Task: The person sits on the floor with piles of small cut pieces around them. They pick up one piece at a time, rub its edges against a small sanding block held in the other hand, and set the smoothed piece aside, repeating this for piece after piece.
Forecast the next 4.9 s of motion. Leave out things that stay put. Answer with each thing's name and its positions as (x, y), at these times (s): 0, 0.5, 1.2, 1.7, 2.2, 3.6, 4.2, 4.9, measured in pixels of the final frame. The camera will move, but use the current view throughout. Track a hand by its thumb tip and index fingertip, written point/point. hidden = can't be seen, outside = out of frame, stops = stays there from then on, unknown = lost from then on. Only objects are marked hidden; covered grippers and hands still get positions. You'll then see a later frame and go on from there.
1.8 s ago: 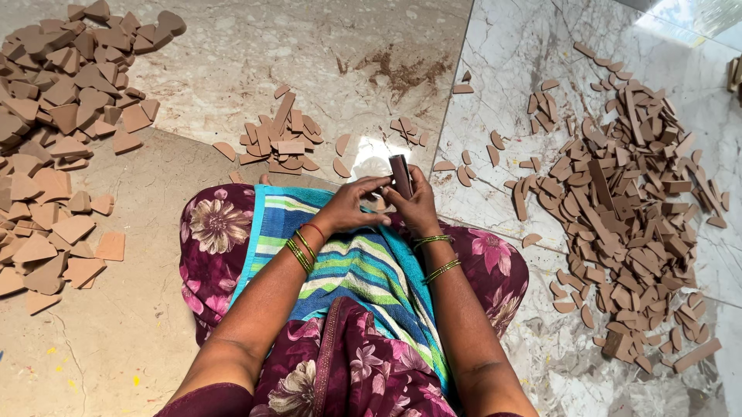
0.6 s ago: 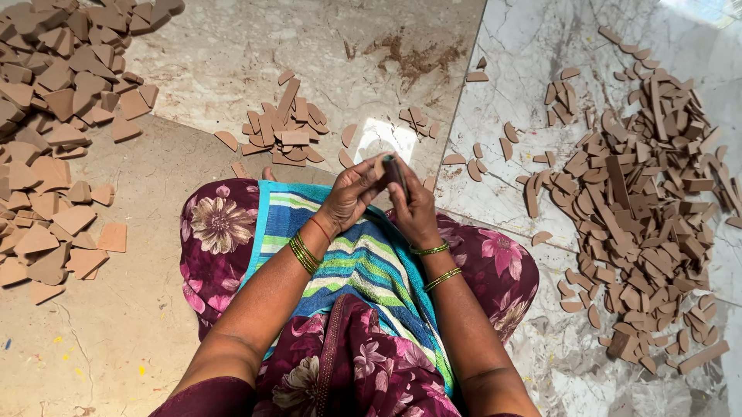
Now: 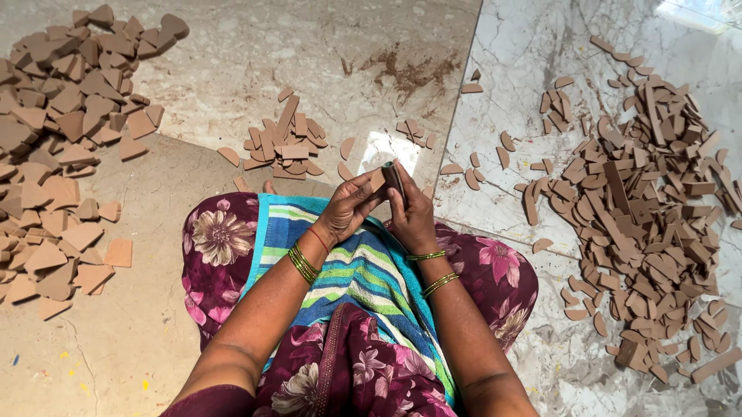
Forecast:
dark brown sanding block: (393, 181) (380, 191) (382, 189) (388, 178) (396, 181) (398, 142) (389, 148) (395, 147)
small curved brown piece: (377, 180) (374, 173) (376, 171) (376, 182) (376, 181) (382, 159) (373, 147) (378, 151)
left hand: (370, 183)/(387, 170) (363, 182)/(380, 167) (370, 186)/(380, 166) (371, 186)/(389, 169) (367, 176)/(380, 177) (390, 163)/(389, 171) (376, 150)/(377, 139) (381, 154)/(384, 147)
right hand: (389, 192)/(397, 163) (379, 202)/(384, 171) (381, 200)/(385, 171) (392, 195)/(395, 165) (391, 190)/(398, 165) (396, 160)/(408, 128) (391, 164)/(398, 134) (396, 164)/(403, 133)

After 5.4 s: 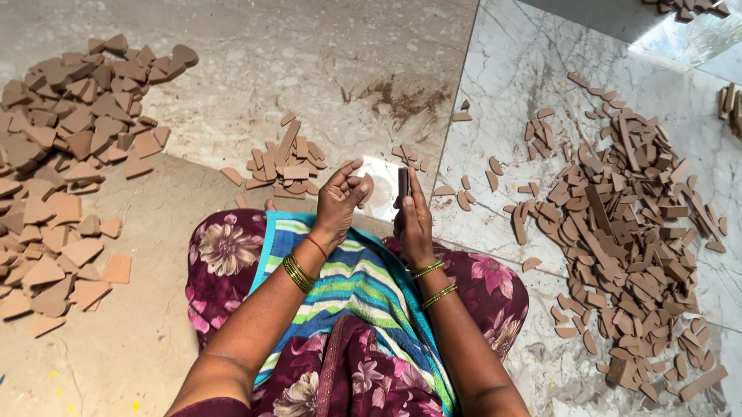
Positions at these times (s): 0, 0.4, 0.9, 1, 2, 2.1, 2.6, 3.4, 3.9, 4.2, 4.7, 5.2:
dark brown sanding block: (403, 184) (384, 195) (397, 194) (398, 184) (411, 205) (411, 196) (410, 200) (375, 197) (382, 193) (380, 194) (378, 199) (383, 193)
small curved brown piece: (365, 188) (373, 197) (365, 197) (349, 188) (331, 143) stops
small curved brown piece: (423, 214) (423, 214) hidden hidden hidden hidden (395, 210) (366, 184) (374, 196) (373, 197) (370, 187) (374, 195)
left hand: (367, 185)/(362, 162) (373, 199)/(372, 189) (365, 196)/(362, 184) (347, 190)/(343, 175) (353, 181)/(341, 165) (358, 183)/(349, 165) (396, 237)/(399, 187) (364, 200)/(369, 178) (376, 207)/(381, 186) stops
right hand: (408, 199)/(413, 172) (386, 211)/(391, 181) (387, 201)/(398, 177) (392, 198)/(400, 182) (404, 228)/(423, 215) (396, 201)/(422, 205) (401, 212)/(397, 218) (376, 212)/(376, 185) (384, 205)/(386, 178) (383, 207)/(383, 182) (377, 209)/(376, 183) (384, 203)/(386, 177)

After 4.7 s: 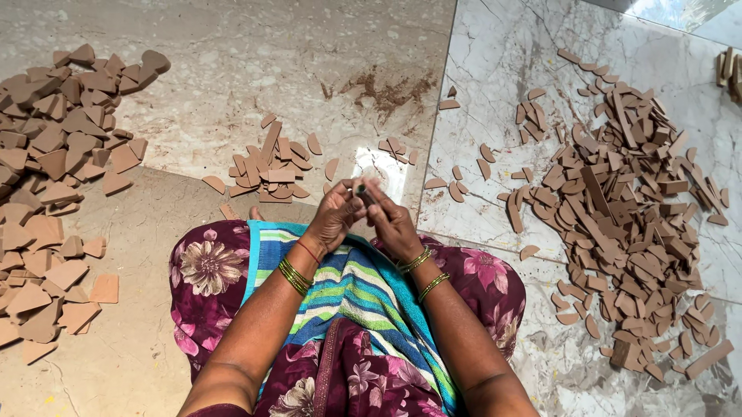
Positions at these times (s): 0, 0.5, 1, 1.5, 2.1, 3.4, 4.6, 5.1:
dark brown sanding block: (368, 197) (372, 191) (366, 200) (380, 186) (388, 198) (374, 148) (389, 148) (384, 152)
small curved brown piece: (357, 186) (362, 195) (356, 186) (366, 194) (373, 200) (365, 148) (376, 152) (372, 157)
left hand: (360, 203)/(363, 183) (362, 204)/(368, 184) (359, 203)/(364, 180) (366, 204)/(374, 183) (370, 203)/(379, 185) (359, 147)/(368, 127) (378, 167)/(372, 135) (374, 167)/(371, 137)
right hand: (368, 208)/(365, 182) (373, 202)/(374, 174) (366, 211)/(364, 181) (379, 194)/(380, 173) (387, 196)/(392, 191) (377, 162)/(379, 129) (386, 158)/(391, 125) (382, 163)/(387, 132)

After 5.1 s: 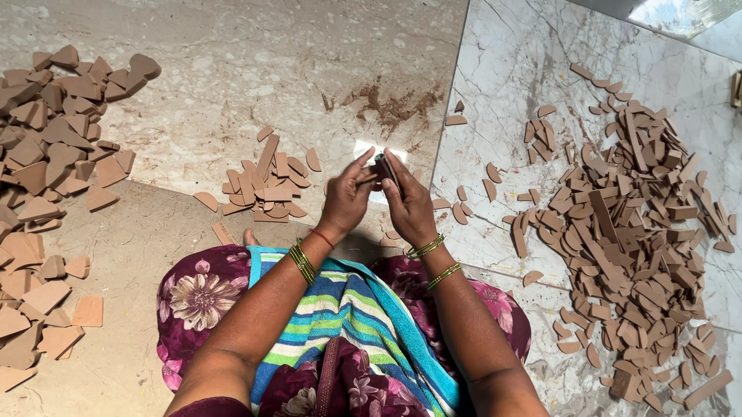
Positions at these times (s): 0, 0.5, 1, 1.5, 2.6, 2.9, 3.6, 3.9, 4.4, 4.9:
dark brown sanding block: (386, 170) (387, 166) (382, 168) (393, 164) (379, 189) (377, 188) (388, 187) (385, 188) (366, 197) (435, 178)
small curved brown piece: (372, 171) (375, 175) (371, 175) (370, 175) (366, 194) (367, 199) (365, 197) (372, 203) (353, 195) (306, 177)
left hand: (374, 182)/(372, 150) (377, 180)/(375, 175) (368, 179)/(368, 174) (370, 172)/(370, 159) (365, 194)/(369, 180) (372, 203)/(365, 188) (365, 195)/(363, 185) (373, 201)/(372, 193) (356, 189)/(355, 182) (313, 175)/(302, 163)
right hand: (383, 181)/(390, 149) (391, 179)/(393, 149) (384, 178)/(386, 150) (396, 179)/(400, 151) (383, 201)/(382, 171) (382, 201)/(382, 173) (391, 202)/(394, 173) (388, 203)/(391, 172) (374, 214)/(373, 184) (431, 192)/(438, 185)

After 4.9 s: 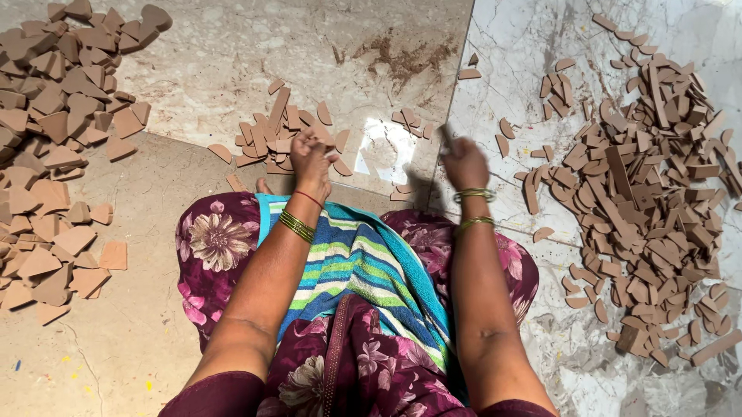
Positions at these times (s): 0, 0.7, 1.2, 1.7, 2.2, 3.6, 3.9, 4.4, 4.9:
dark brown sanding block: (446, 139) (396, 184) (393, 189) (416, 145) (407, 150) (389, 166) (389, 166) (393, 160) (397, 158)
small curved brown piece: (403, 189) hidden hidden (388, 155) (379, 154) (376, 153) (374, 150) (379, 151) (383, 155)
left hand: (324, 135)/(313, 123) (365, 147)/(356, 131) (368, 148)/(362, 134) (395, 176)/(394, 141) (384, 163)/(386, 140) (377, 158)/(387, 145) (374, 155)/(385, 142) (386, 165)/(390, 147) (387, 166)/(389, 148)
right hand: (442, 154)/(449, 147) (406, 201)/(411, 185) (406, 203)/(410, 194) (392, 157)/(398, 154) (400, 160)/(405, 140) (385, 179)/(386, 146) (385, 180)/(387, 147) (398, 170)/(398, 139) (396, 169)/(396, 139)

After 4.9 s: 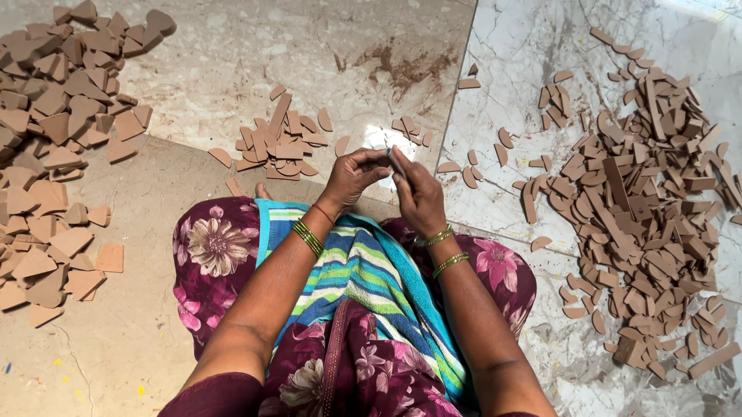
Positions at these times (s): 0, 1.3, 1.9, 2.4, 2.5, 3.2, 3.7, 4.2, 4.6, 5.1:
dark brown sanding block: (397, 164) (419, 157) (396, 159) (400, 160) (394, 164) (415, 164) (389, 167) (391, 162) (389, 165) (401, 159)
left hand: (386, 172)/(388, 154) (388, 174)/(394, 160) (388, 171)/(388, 182) (391, 169)/(386, 176) (384, 165)/(385, 169) (392, 174)/(397, 154) (381, 171)/(387, 146) (384, 173)/(391, 151) (382, 171)/(387, 150) (381, 163)/(382, 162)
right hand: (395, 175)/(395, 146) (409, 164)/(416, 142) (396, 171)/(399, 144) (398, 172)/(401, 146) (397, 175)/(398, 150) (394, 178)/(407, 154) (393, 177)/(393, 150) (394, 176)/(395, 149) (390, 178)/(392, 151) (404, 170)/(406, 145)

